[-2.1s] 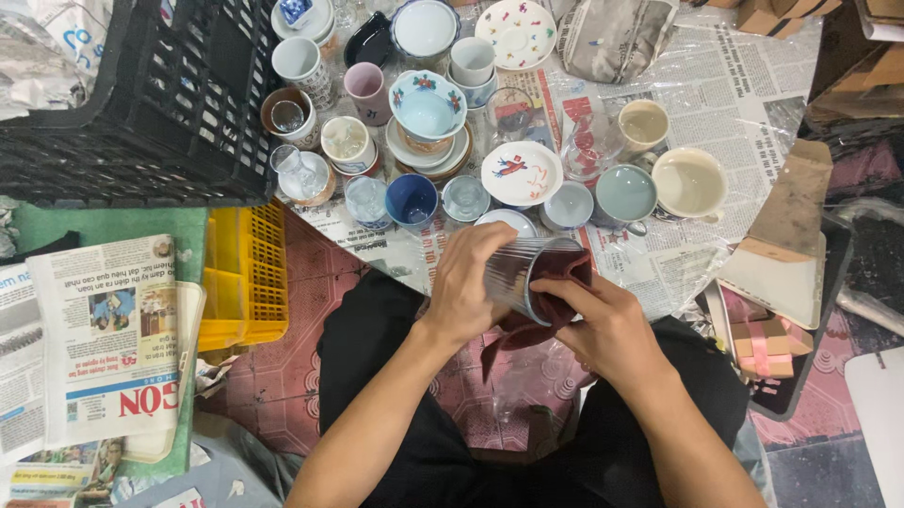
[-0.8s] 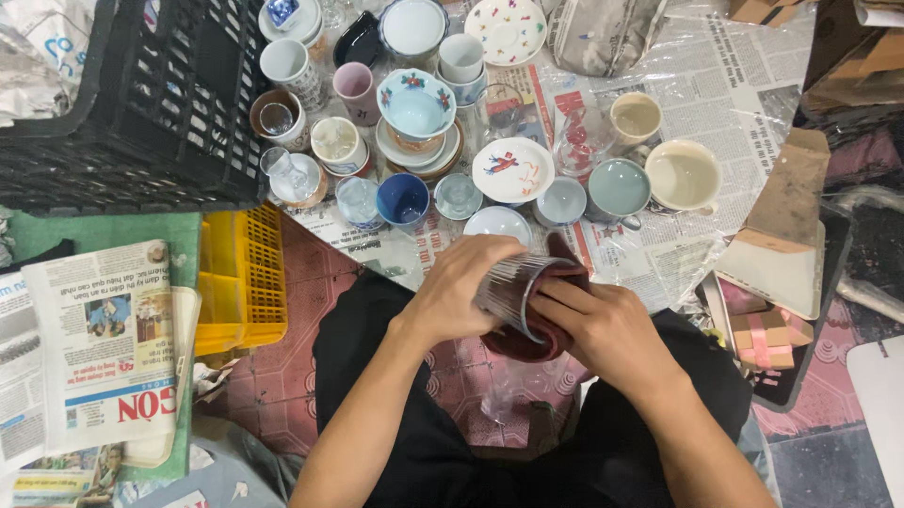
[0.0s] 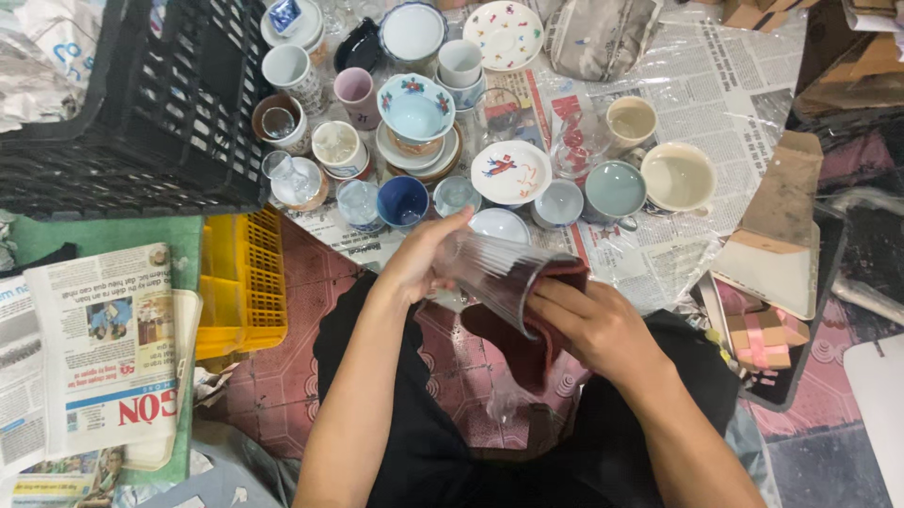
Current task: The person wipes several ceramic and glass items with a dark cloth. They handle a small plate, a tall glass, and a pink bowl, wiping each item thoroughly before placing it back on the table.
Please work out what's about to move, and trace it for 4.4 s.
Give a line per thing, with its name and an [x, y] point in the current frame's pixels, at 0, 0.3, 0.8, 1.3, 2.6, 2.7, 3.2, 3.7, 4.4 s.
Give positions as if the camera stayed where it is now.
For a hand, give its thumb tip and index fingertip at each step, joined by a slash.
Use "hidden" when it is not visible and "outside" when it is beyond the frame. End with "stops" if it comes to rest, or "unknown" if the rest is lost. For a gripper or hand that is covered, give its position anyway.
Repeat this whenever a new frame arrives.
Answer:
tall ribbed clear glass: [492, 274] [498, 257] [498, 273] [507, 258] [514, 238] [521, 234] [494, 262] [509, 258] [505, 228]
dark maroon cloth: [534, 327] [538, 304] [543, 316] [540, 308] [537, 296] [541, 294] [524, 299] [520, 295] [531, 278]
left hand: [463, 207]/[472, 234] [451, 203]/[468, 217] [454, 189]/[489, 246] [469, 203]/[488, 219] [465, 205]/[483, 212] [467, 210]/[481, 212] [463, 189]/[503, 232] [494, 211]/[510, 224] [457, 190]/[480, 201]
right hand: [551, 323]/[531, 298] [545, 315]/[541, 286] [543, 325]/[537, 303] [546, 314]/[543, 284] [557, 282]/[556, 266] [561, 276]/[561, 259] [538, 328]/[522, 304] [529, 321]/[520, 293] [548, 268]/[549, 248]

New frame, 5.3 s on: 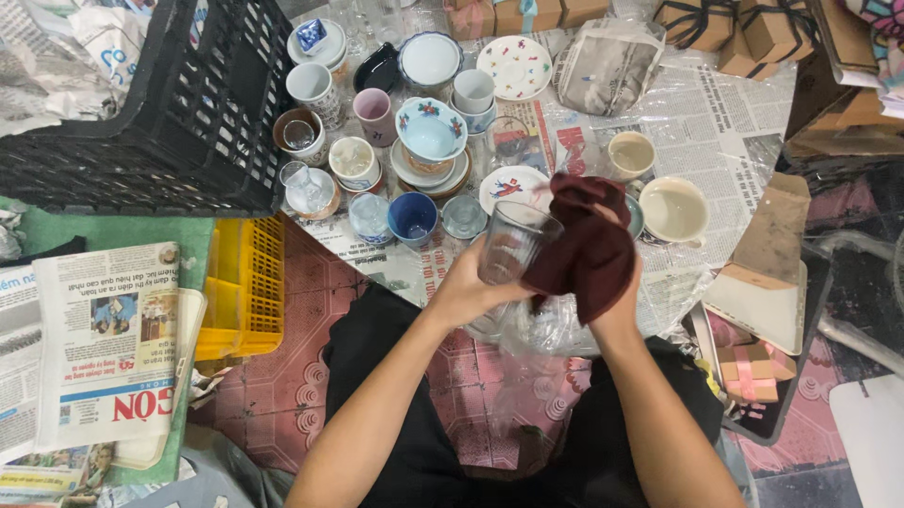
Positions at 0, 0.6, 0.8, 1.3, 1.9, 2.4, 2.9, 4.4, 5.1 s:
tall ribbed clear glass: [508, 257] [503, 274] [498, 283] [513, 264] [585, 26] [525, 64] [518, 72] stops
dark maroon cloth: [582, 251] [546, 300] [556, 288] [628, 260] [525, 339] [537, 328] [540, 330] [572, 323] [572, 323]
left hand: [529, 292]/[520, 245] [512, 331]/[515, 276] [510, 327]/[526, 284] [498, 250]/[528, 217] [603, 59]/outside [537, 90]/[503, 38] [530, 102]/[496, 36] [549, 276]/[550, 266] [539, 270]/[540, 260]
right hand: [570, 236]/[559, 212] [529, 305]/[527, 278] [547, 288]/[545, 261] [638, 234]/[659, 223] [550, 313]/[556, 307] [582, 306]/[570, 273] [586, 299]/[570, 256] [619, 92]/[625, 112] [605, 82]/[618, 92]

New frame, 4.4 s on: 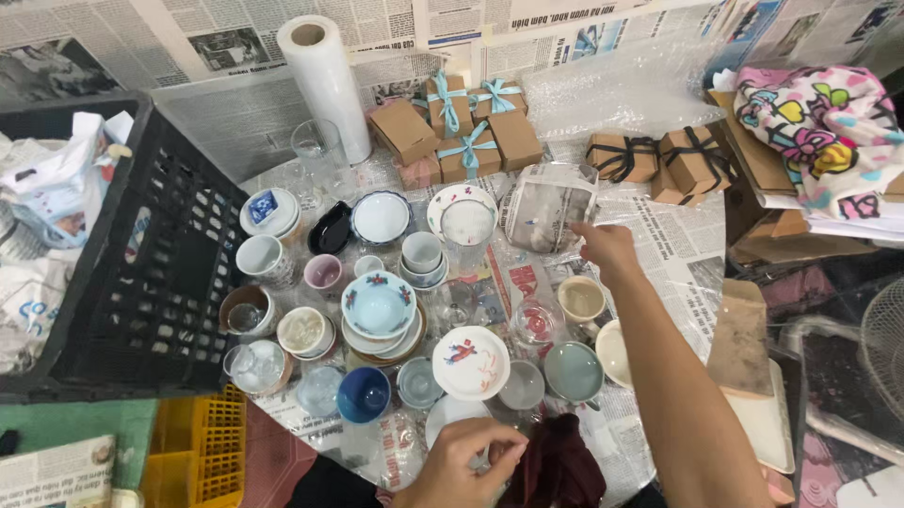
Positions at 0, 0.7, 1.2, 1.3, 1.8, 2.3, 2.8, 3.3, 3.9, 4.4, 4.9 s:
newspaper wrapping sheet: [548, 209] [552, 206] [552, 202] [557, 201] [604, 246] [506, 452] [481, 489] [482, 468] outside [473, 494] [454, 470]
left hand: [517, 454]/[517, 443] [507, 440]/[506, 431] [507, 435]/[505, 427] [507, 432]/[507, 424] [498, 414]/[499, 380] [469, 458]/[463, 401] [466, 452]/[461, 411] [453, 473]/[453, 413] [466, 491]/[461, 414] [461, 442]/[461, 412] [450, 427]/[445, 403]
right hand: [571, 224]/[580, 238] [558, 209]/[572, 214] [557, 203]/[564, 202] [562, 203]/[570, 200] [619, 273]/[620, 243] [523, 452]/[528, 400] [526, 444]/[548, 433] [565, 407]/[577, 368] outside/[525, 497] [567, 473]/[526, 434] [486, 482]/[493, 450]

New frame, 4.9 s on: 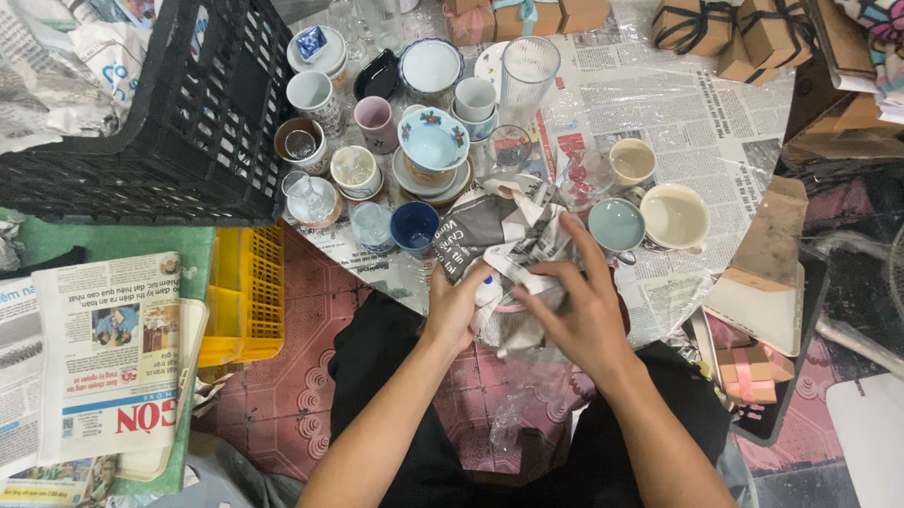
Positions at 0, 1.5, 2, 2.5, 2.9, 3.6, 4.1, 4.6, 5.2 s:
newspaper wrapping sheet: [508, 261] [528, 293] [529, 344] [537, 338] [536, 327] [544, 275] [534, 275] [532, 275] [560, 368]
pink bowl: hidden [536, 292] [534, 337] [547, 324] [547, 320] [561, 289] [544, 294] [538, 310] [541, 299]
left hand: [489, 264]/[484, 246] [497, 281]/[493, 258] [504, 316]/[506, 288] [505, 321]/[523, 265] [492, 279]/[499, 240] [487, 308]/[503, 271] [489, 290]/[487, 260] [488, 284]/[482, 257] [502, 292]/[476, 267]
right hand: [526, 296]/[535, 269] [598, 268]/[606, 251] [553, 313]/[563, 257] [571, 299]/[569, 278] [576, 300]/[575, 278] [598, 273]/[595, 257] [580, 282]/[581, 267] [588, 300]/[576, 262] [626, 254]/[677, 221]

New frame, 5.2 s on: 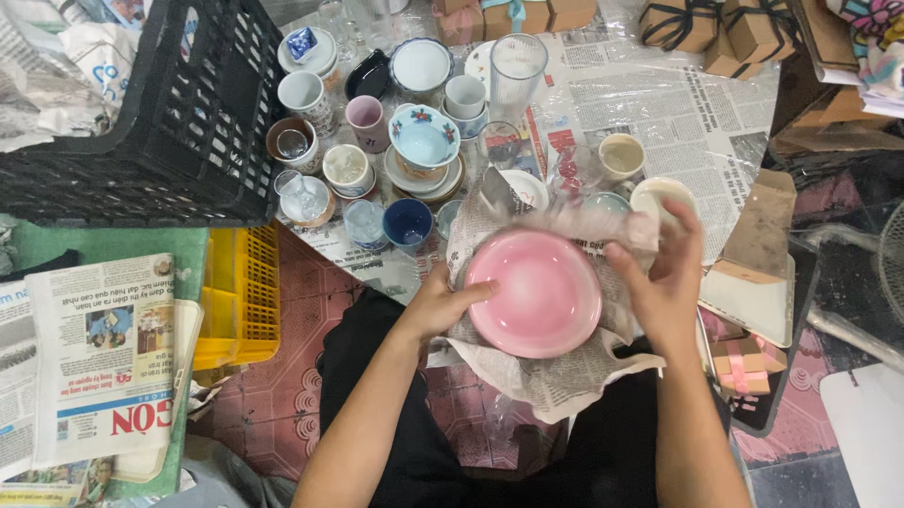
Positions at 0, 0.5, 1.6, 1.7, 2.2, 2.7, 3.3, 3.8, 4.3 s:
newspaper wrapping sheet: [551, 360] [529, 354] [529, 266] [511, 251] [487, 245] [496, 286] [310, 80] [140, 23] outside
pink bowl: [533, 292] [528, 282] [595, 251] [605, 237] [568, 289] [563, 262] [594, 242] [480, 243] [490, 248]
left hand: [493, 286]/[467, 262] [490, 284]/[485, 245] [503, 277]/[488, 244] [488, 262]/[468, 229] [487, 271]/[490, 233] [474, 301]/[479, 268] [231, 153]/[216, 174] [185, 98]/[177, 118] [17, 42]/[20, 34]
right hand: [614, 244]/[664, 211] [553, 291]/[568, 261] [607, 250]/[598, 259] [642, 237]/[627, 233] [607, 259]/[580, 263] [602, 248]/[576, 247] [638, 233]/[609, 222] [519, 246]/[502, 240] [528, 248]/[508, 240]

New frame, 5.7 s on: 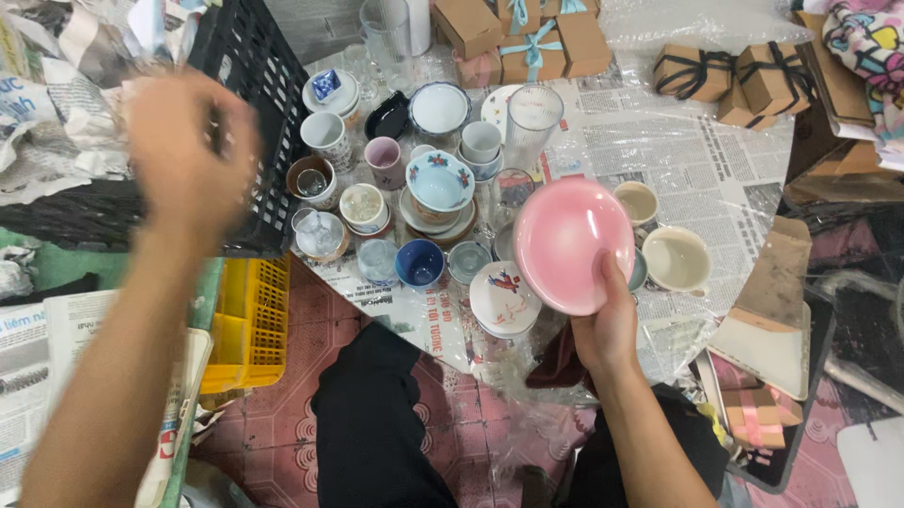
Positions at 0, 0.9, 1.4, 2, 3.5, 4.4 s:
dark maroon cloth: [561, 361] [561, 361] [561, 361] [520, 346] [512, 385] [510, 364]
pink bowl: [573, 246] [520, 282] [520, 286] [521, 287] [498, 311] [493, 328]
left hand: [240, 133]/[232, 127] [476, 288]/[504, 273] [458, 279]/[495, 262] [466, 283]/[506, 267] [451, 282]/[512, 270] [502, 323]/[521, 285]
right hand: [612, 256]/[590, 236] [604, 297]/[597, 322] [626, 328]/[635, 321] [534, 375]/[531, 325] [507, 407]/[500, 379] [509, 331]/[545, 284]

